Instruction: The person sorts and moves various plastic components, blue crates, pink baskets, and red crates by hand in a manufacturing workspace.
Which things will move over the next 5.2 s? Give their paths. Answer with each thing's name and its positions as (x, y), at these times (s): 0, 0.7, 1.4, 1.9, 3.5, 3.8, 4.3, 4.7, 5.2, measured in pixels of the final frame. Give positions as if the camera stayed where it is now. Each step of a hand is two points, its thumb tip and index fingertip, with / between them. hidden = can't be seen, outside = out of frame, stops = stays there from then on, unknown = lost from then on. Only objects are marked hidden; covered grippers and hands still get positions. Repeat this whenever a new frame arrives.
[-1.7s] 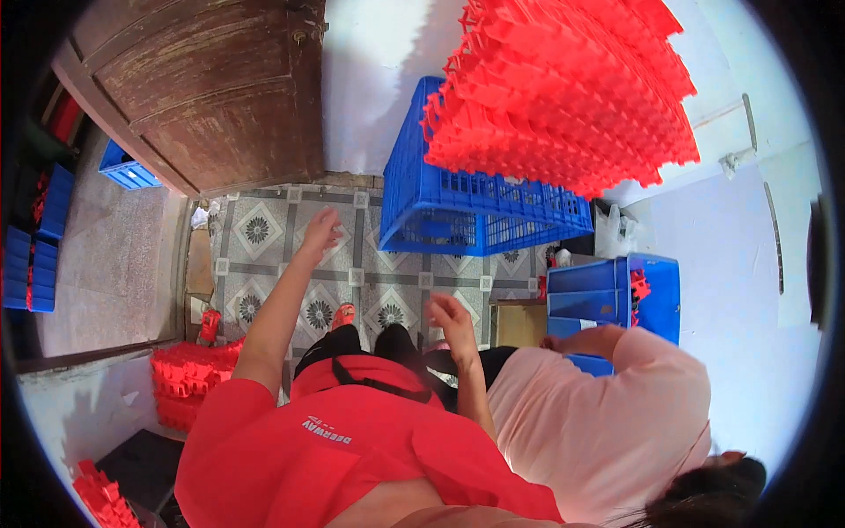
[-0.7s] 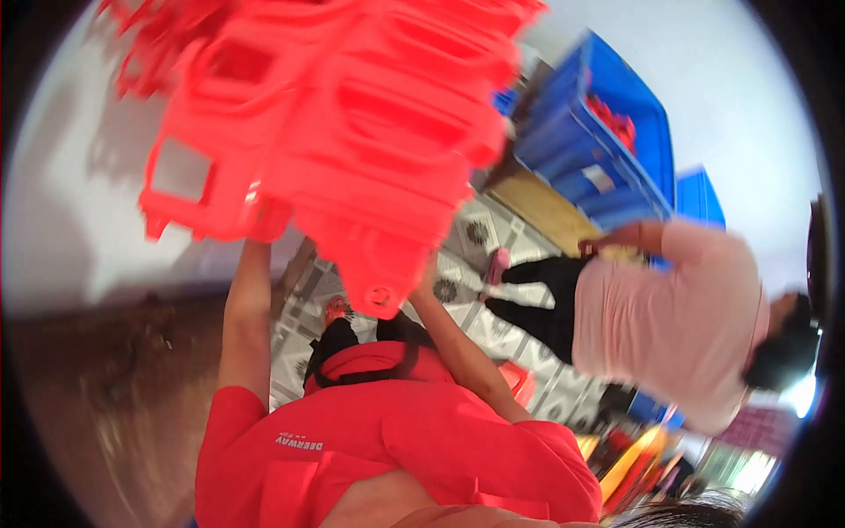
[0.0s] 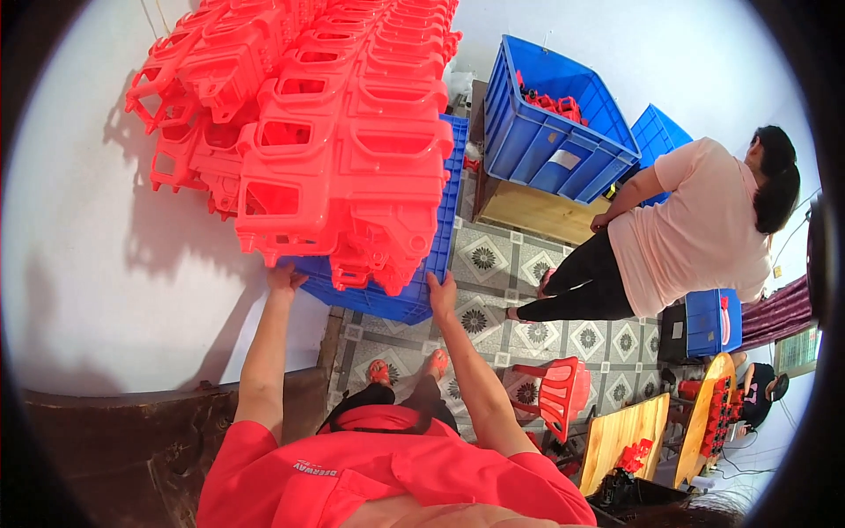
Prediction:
blue lattice crate: (416, 251) (413, 260) (423, 251) (423, 251) (403, 257) (386, 254) stops
stack of red plastic car shells: (323, 132) (314, 150) (293, 170) (280, 180) (259, 211) (246, 169) stops
blue bin of red toy cars: (552, 121) (552, 121) (552, 121) (552, 121) (552, 121) (552, 121) (552, 121) (552, 121) (582, 122)
left hand: (292, 260)/(284, 259) (292, 270)/(285, 266) (279, 260)/(288, 259) (268, 277)/(285, 270) (285, 337)/(289, 334) (380, 401)/(375, 401) (509, 351)/(501, 346) (536, 261)/(517, 258) (558, 114)/(532, 127)
right hand: (430, 272)/(434, 270) (433, 281)/(439, 276) (437, 287)/(445, 280) (433, 301)/(441, 293) (432, 333)/(443, 321) (464, 375)/(463, 368) (539, 407)/(536, 404) (556, 352)/(553, 351) (639, 165)/(634, 171)

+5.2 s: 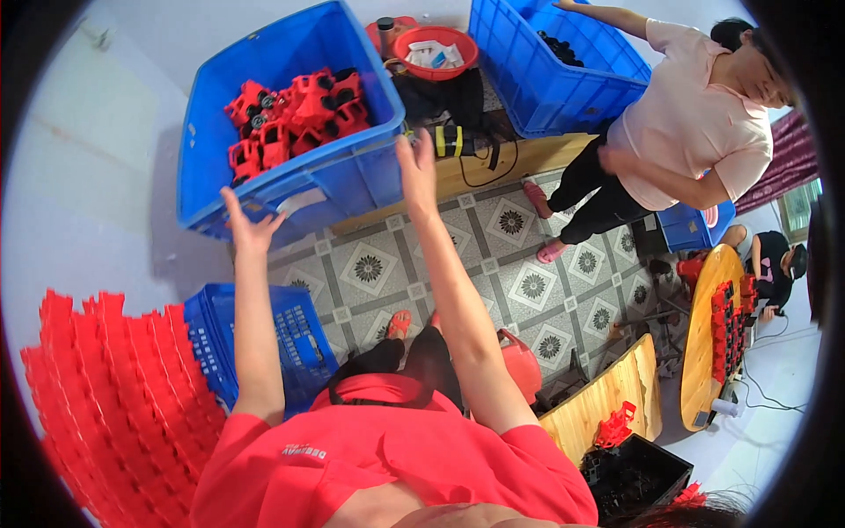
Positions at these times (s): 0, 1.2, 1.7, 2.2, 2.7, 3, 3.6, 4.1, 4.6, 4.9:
blue bin of red toy cars: (291, 132) (312, 122) stops
small red plastic chair: (519, 367) (519, 367) (519, 367) (494, 388) (504, 362) (507, 346) (554, 337) (557, 307) (555, 308) (567, 325)
left hand: (225, 191)/(241, 199) (268, 183)/(238, 171) (264, 169)/(257, 179) (391, 287)/(385, 274) (414, 291)/(409, 279) (451, 277)/(451, 265) (502, 258)/(503, 253) (570, 274)/(560, 250) (555, 278)/(556, 267) (567, 313)/(569, 303)
right hand: (401, 140)/(420, 132) (404, 179)/(416, 163) (468, 379)/(476, 374) (467, 433)/(476, 428) (492, 385)/(498, 385) (518, 357)/(520, 360) (560, 310)/(567, 311) (473, 380)/(476, 382) (528, 434)/(532, 433) (578, 410)/(581, 406)

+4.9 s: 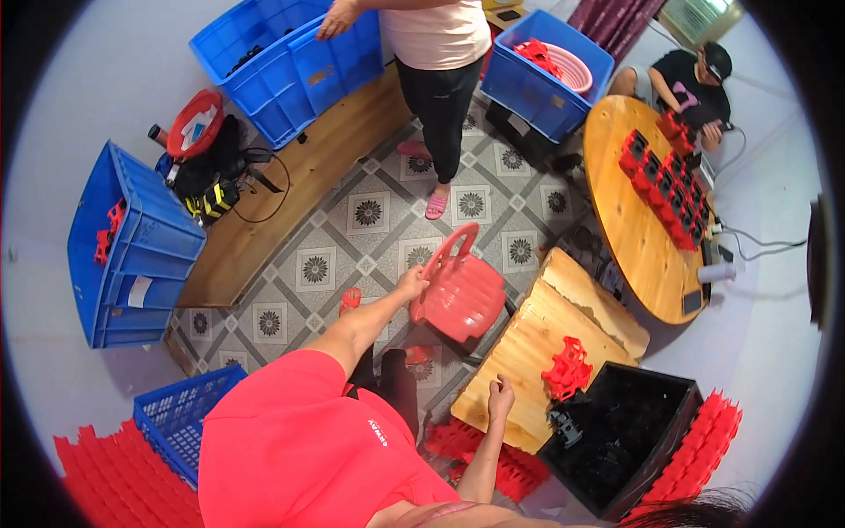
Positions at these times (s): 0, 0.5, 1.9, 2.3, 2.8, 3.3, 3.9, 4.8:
small red plastic chair: (459, 290) (463, 284) (463, 284) (463, 284) (463, 284) (463, 284) (493, 304) (410, 396)
left hand: (430, 284)/(430, 272) (260, 173)/(263, 168) (223, 229)/(216, 228) (253, 261)/(253, 260) (264, 302)/(263, 300) (283, 342)/(280, 334) (252, 374)/(251, 364) (255, 340)/(254, 329)
right hand: (492, 384)/(498, 378) (426, 374)/(430, 368) (299, 168)/(299, 163) (304, 214)/(309, 209) (309, 269)/(306, 258) (381, 265)/(388, 245) (460, 305)/(457, 302) (431, 434)/(435, 433)

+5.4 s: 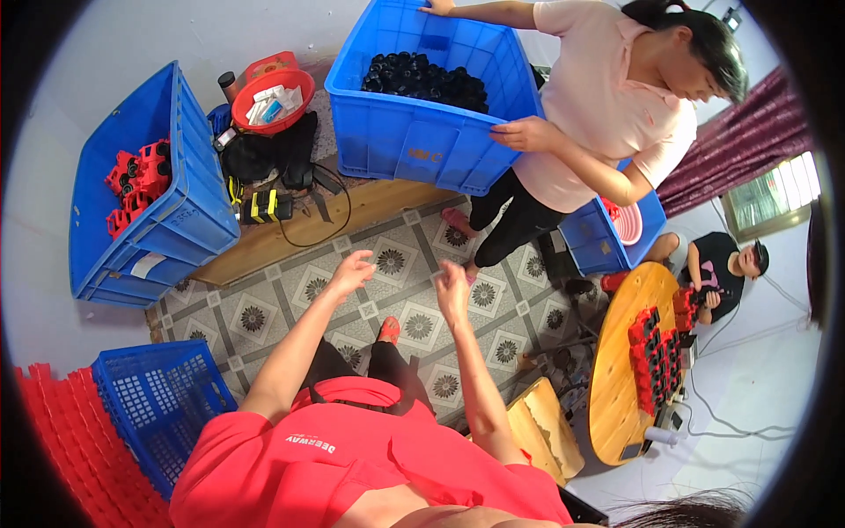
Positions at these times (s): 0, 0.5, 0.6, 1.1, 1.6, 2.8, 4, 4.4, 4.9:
pink perforated basket: (625, 218) (625, 218) (625, 218) hidden hidden (634, 219) (667, 241) (661, 344) (466, 331)
left hand: (374, 265)/(370, 254) (324, 75)/(306, 82) (326, 56)/(316, 67) (363, 55)/(359, 58) (351, 36)/(338, 20) (630, 258)/(633, 234) (644, 227)/(645, 226) (597, 318)/(600, 321) (397, 317)/(407, 319)
right hand: (439, 277)/(444, 259) (463, 116)/(470, 126) (465, 110)/(468, 123) (473, 119)/(474, 134) (450, 123)/(460, 132) (550, 389)/(546, 389) (633, 353)/(650, 350) (661, 386)/(675, 385) (506, 356)/(502, 347)

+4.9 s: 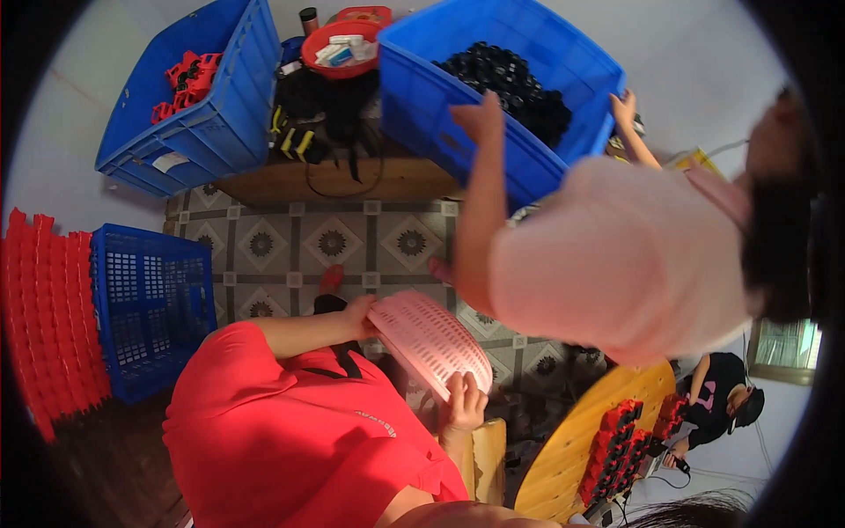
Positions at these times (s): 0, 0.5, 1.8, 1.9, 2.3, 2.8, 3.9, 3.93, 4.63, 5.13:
blue bin of black wheels: (502, 92) (502, 92) (551, 77) (558, 76) (568, 86) (573, 103) stops
pink perforated basket: (430, 343) (338, 204) (332, 13) (343, 27) (393, 102) (406, 125) (442, 118) (442, 117) (443, 123) (447, 124)
left hand: (379, 299)/(388, 305) (276, 188)/(258, 158) (304, 64)/(278, 27) (316, 79)/(292, 42) (357, 140)/(348, 124) (362, 154)/(343, 143) (445, 37)/(462, 55) (444, 38)/(461, 56) (446, 54)/(456, 63) (441, 55)/(451, 63)
right hand: (459, 386)/(459, 376) (398, 280)/(414, 274) (503, 100)/(504, 110) (503, 101)/(507, 111) (481, 123)/(503, 127) (456, 170)/(470, 168) (500, 170)/(513, 173) (500, 168)/(512, 172) (518, 162)/(521, 172) (536, 174)/(522, 172)

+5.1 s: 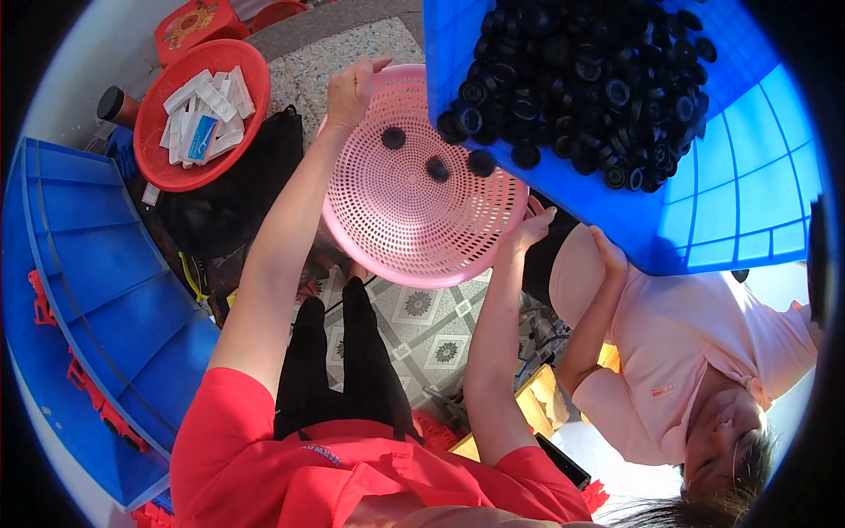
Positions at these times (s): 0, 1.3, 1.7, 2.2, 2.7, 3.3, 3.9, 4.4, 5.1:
pile of black toy wheels: (578, 90) (578, 90) (578, 90) (578, 90) (559, 90) (530, 122) (539, 111) (518, 145) (455, 182)
left hand: (368, 60)/(386, 61) (395, 64)/(408, 53) (397, 64)/(418, 51) (402, 68)/(418, 52) (522, 89)/(523, 49) (493, 137)/(500, 99) (558, 67)/(559, 24) (513, 129)/(521, 90) (415, 219)/(433, 180)
right hand: (555, 210)/(529, 195) (582, 221)/(576, 183) (580, 217)/(583, 182) (563, 198)/(588, 221) (616, 108)/(635, 125) (520, 125)/(539, 117) (617, 104)/(638, 112) (545, 109)/(560, 101) (442, 201)/(467, 178)

